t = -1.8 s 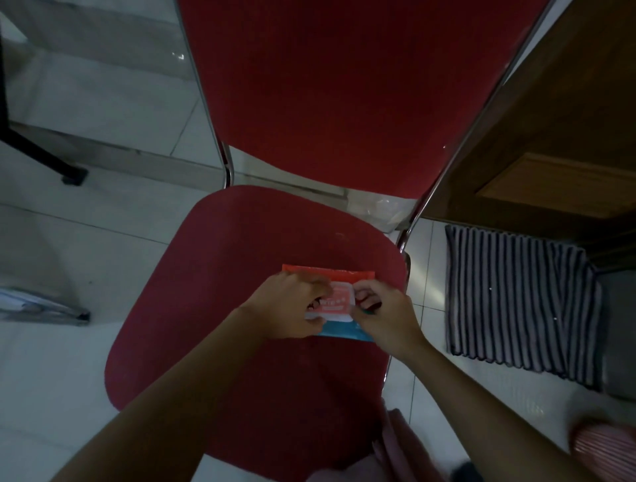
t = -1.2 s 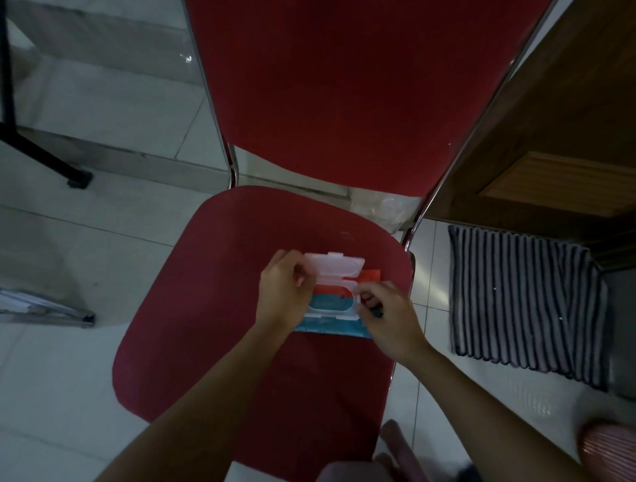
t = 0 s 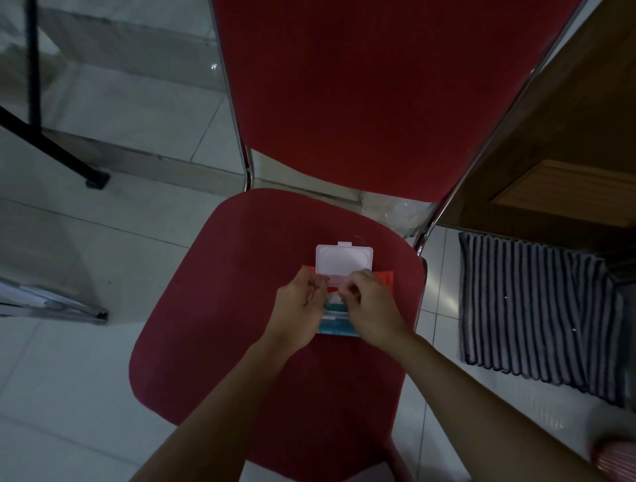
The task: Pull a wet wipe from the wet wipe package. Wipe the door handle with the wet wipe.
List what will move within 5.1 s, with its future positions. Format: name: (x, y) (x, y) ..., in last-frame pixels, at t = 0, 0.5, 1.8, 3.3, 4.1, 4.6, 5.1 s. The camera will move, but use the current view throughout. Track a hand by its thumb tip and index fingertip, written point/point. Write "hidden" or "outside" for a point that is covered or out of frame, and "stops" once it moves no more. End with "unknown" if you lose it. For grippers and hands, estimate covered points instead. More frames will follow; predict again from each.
white wet wipe: hidden (369, 286) (386, 356) hidden hidden hidden hidden
left hand: (316, 284)/(323, 286) (332, 290)/(332, 292) (337, 327)/(312, 247) unknown
right hand: (344, 292)/(341, 296) (390, 271)/(385, 270) (378, 311)/(354, 279) unknown

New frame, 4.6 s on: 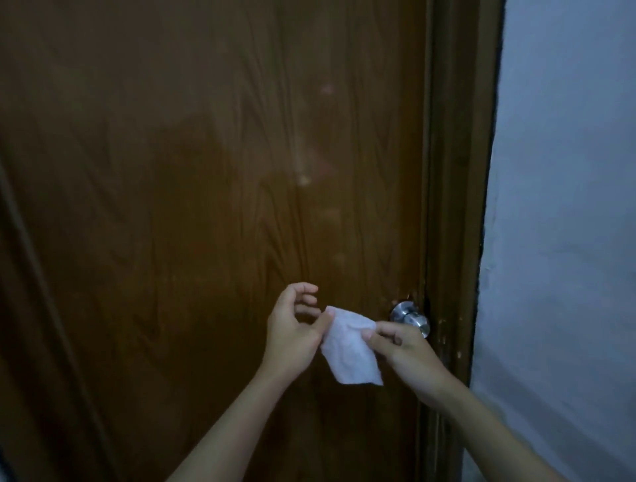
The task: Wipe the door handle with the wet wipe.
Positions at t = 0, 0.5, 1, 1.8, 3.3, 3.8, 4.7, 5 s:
white wet wipe: (351, 346) (403, 314) (408, 314) (414, 314) (424, 323) (412, 323) (437, 335) (440, 337)
left hand: (331, 309)/(319, 285) (401, 307)/(400, 297) (423, 327)/(397, 292) (423, 336)/(404, 298) (418, 338)/(401, 300) (417, 338)/(402, 301) (424, 337)/(413, 306) (427, 340)/(417, 309)
right hand: (364, 329)/(350, 336) (405, 301)/(403, 279) (427, 314)/(414, 295) (423, 328)/(412, 306) (428, 339)/(423, 320) (425, 332)/(408, 313) (434, 334)/(421, 312) (431, 335)/(424, 312)

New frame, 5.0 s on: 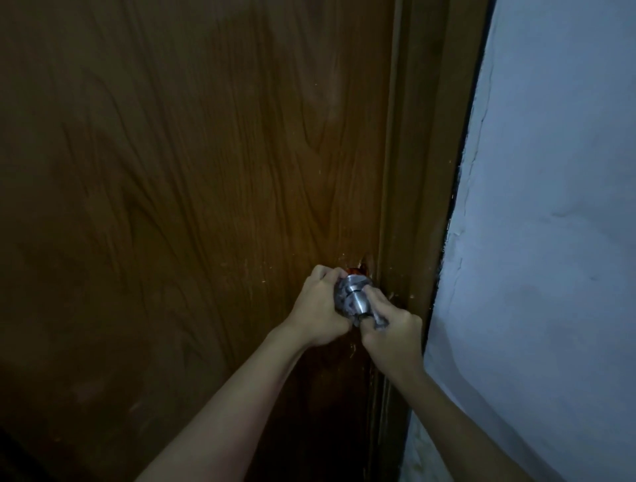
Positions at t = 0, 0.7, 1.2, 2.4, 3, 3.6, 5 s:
white wet wipe: (378, 317) (363, 333) hidden (356, 303) (361, 319) (366, 335) (353, 305)
left hand: (355, 320)/(355, 278) (356, 322)/(350, 273) (339, 322)/(349, 274) (339, 320)/(346, 271) (343, 318)/(347, 272) (343, 320)/(344, 273) (354, 308)/(344, 284)
right hand: (367, 313)/(366, 282) (365, 332)/(357, 311) (373, 340)/(371, 299) (366, 316)/(354, 299) (373, 313)/(374, 290) (376, 337)/(366, 316) (365, 307)/(358, 282)

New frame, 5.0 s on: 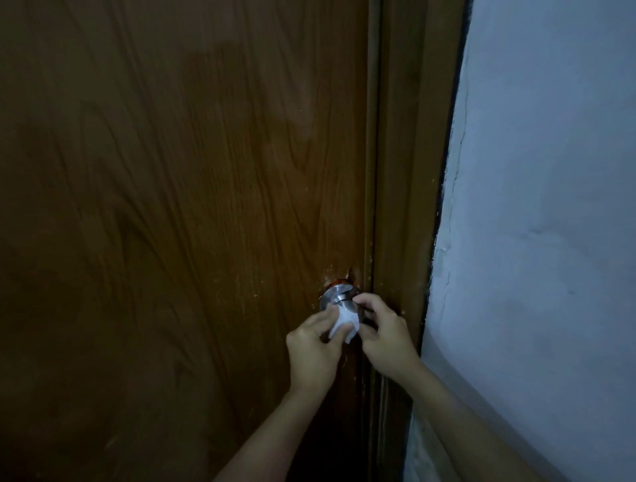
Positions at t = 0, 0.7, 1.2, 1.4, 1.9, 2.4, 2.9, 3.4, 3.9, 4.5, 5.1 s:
white wet wipe: (345, 321) (352, 343) (335, 330) (351, 335) (347, 335) (354, 318) (362, 323) (358, 314) (347, 312) (326, 302) (325, 297)
left hand: (346, 324)/(336, 300) (355, 345)/(360, 332) (337, 338)/(345, 319) (352, 341)/(357, 323) (345, 340)/(350, 323) (347, 326)/(354, 301) (352, 331)/(366, 313) (354, 320)/(358, 295) (342, 323)/(343, 303) (326, 308)/(323, 305) (325, 303)/(321, 301)

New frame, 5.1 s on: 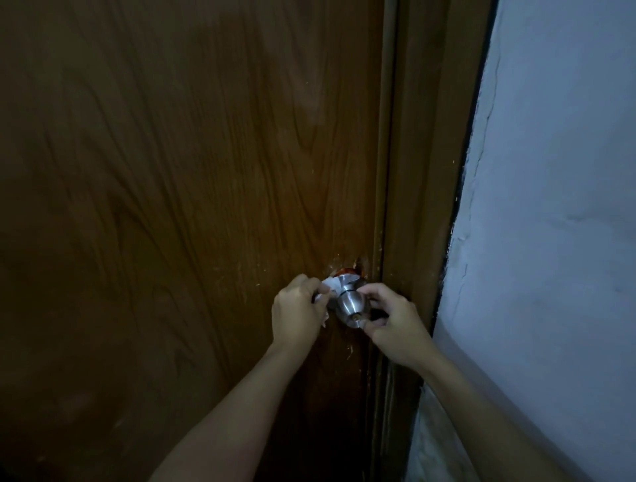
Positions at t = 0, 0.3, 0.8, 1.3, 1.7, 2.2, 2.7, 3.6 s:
white wet wipe: (330, 288) (330, 288) (329, 289) (331, 280) (328, 286) (325, 309) (354, 346) (357, 279)
left hand: (330, 294)/(326, 292) (330, 293)/(326, 292) (332, 292)/(327, 292) (335, 282)/(327, 281) (333, 288)/(326, 290) (330, 307)/(329, 309) (347, 336)/(358, 330) (361, 314)/(340, 263)
right hand: (359, 322)/(350, 294) (358, 321)/(350, 292) (357, 322)/(349, 294) (356, 321)/(349, 295) (358, 321)/(349, 294) (358, 320)/(349, 291) (351, 339)/(351, 326) (354, 280)/(354, 272)

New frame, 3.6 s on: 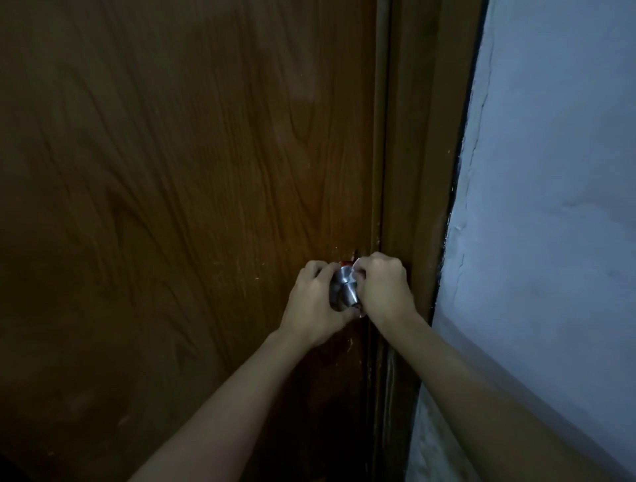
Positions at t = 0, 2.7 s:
left hand: (361, 306)/(339, 256) (358, 325)/(343, 263)
right hand: (353, 273)/(353, 264) (366, 283)/(361, 263)

